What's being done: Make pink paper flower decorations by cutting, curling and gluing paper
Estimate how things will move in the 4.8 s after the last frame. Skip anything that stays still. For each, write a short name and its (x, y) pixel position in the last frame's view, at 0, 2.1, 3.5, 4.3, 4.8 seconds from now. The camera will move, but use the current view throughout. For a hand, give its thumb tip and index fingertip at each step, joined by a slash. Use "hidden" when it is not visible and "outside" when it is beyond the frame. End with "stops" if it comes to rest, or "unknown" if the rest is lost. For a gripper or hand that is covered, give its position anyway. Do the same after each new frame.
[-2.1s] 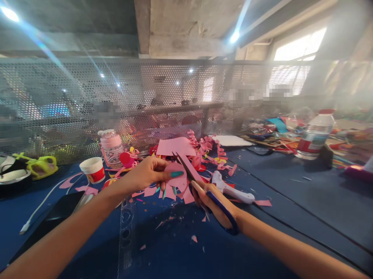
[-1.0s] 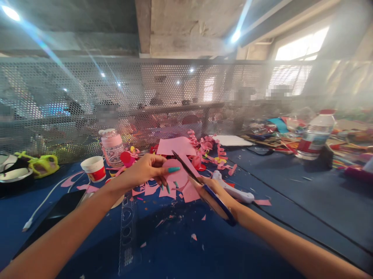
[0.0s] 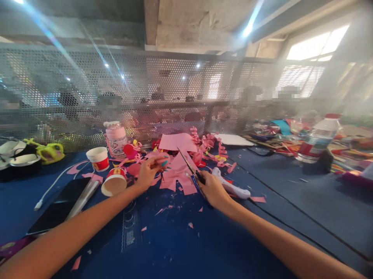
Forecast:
blue-handled scissors: (195, 173) (171, 177) stops
small pink paper circle: (160, 160) (173, 164) (173, 173) (175, 175) (174, 178)
left hand: (166, 163)/(164, 157) (170, 173)/(171, 161) (169, 172)/(166, 183) (171, 172)/(169, 181) (174, 174)/(173, 186)

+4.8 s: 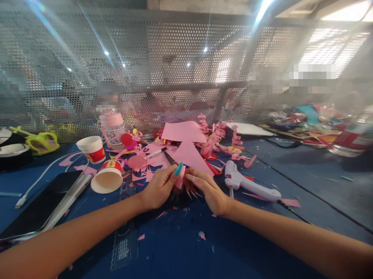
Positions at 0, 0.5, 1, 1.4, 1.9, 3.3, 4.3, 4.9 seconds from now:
small pink paper circle: (180, 175) (181, 173) (180, 169) (177, 165) (179, 172) (177, 167) (167, 161) (167, 163)
left hand: (181, 170)/(179, 184) (178, 166)/(177, 178) (174, 161)/(173, 174) (172, 159)/(172, 171) (179, 165)/(177, 176) (176, 161)/(173, 173) (167, 157)/(167, 161) (168, 155)/(167, 163)
right hand: (187, 175)/(185, 184) (188, 173)/(188, 185) (192, 172)/(193, 184) (194, 169)/(191, 179) (187, 175)/(187, 181) (188, 176)/(191, 191) (180, 190)/(176, 175) (180, 153)/(183, 146)

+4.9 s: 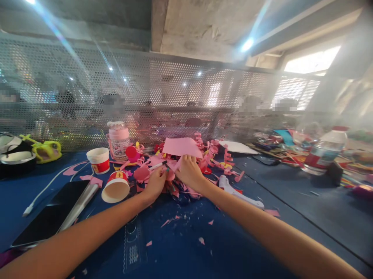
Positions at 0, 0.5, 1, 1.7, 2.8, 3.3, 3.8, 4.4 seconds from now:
rectangular pink paper sheet: (182, 147) (179, 136) (180, 139) (181, 144) hidden (176, 147) stops
curled pink paper flower: (199, 140) (199, 140) (199, 140) (199, 140) (179, 142) (178, 133) (178, 132) (186, 128)
right hand: (180, 167)/(182, 160) (190, 142)/(193, 140) unknown

